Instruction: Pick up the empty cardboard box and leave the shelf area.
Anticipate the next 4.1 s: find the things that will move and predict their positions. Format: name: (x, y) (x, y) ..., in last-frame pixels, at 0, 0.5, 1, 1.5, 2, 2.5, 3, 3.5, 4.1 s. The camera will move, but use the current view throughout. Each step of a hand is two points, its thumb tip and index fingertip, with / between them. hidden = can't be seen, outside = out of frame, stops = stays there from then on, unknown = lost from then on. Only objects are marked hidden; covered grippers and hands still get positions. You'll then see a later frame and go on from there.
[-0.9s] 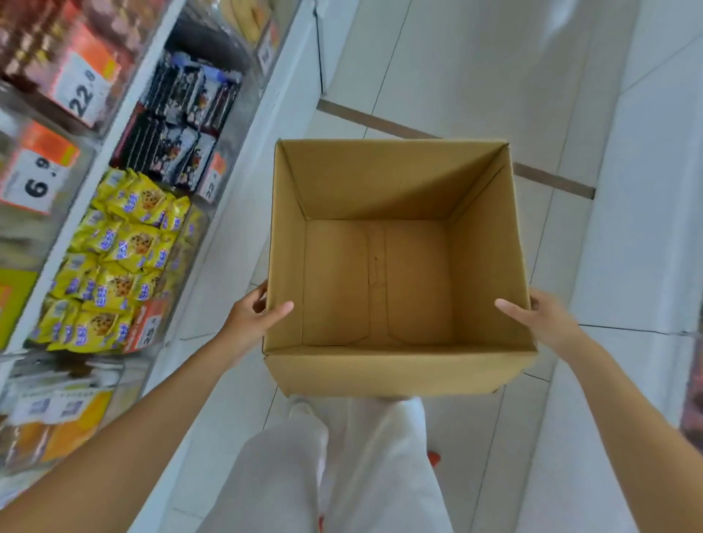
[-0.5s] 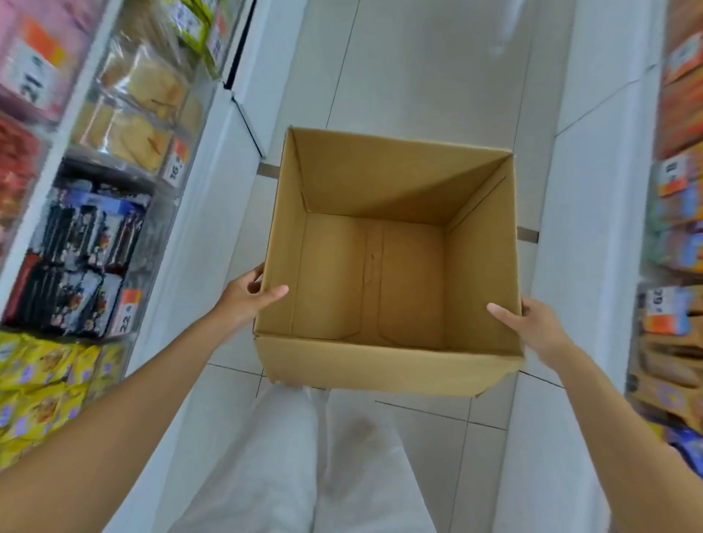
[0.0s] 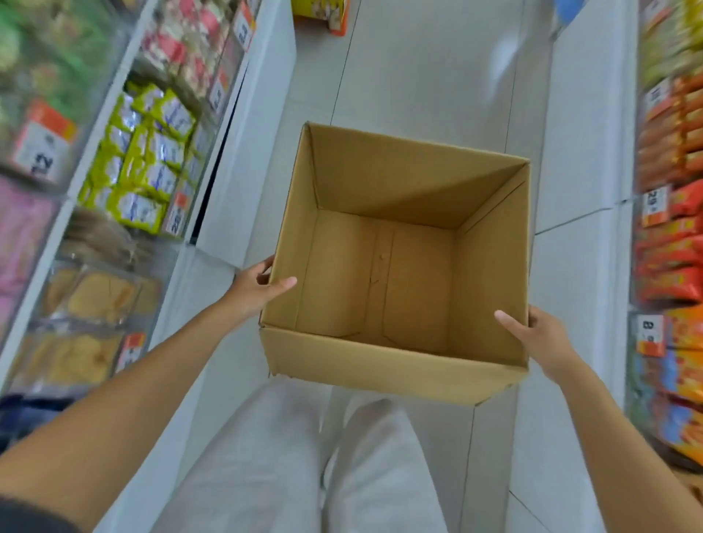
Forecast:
empty brown cardboard box: (395, 267) (459, 69) outside outside outside outside outside outside outside
left hand: (298, 277)/(280, 260) (381, 52)/(356, 66) outside outside outside outside outside outside outside
right hand: (495, 311)/(499, 313) (541, 101)/(541, 120) outside outside outside outside outside outside outside

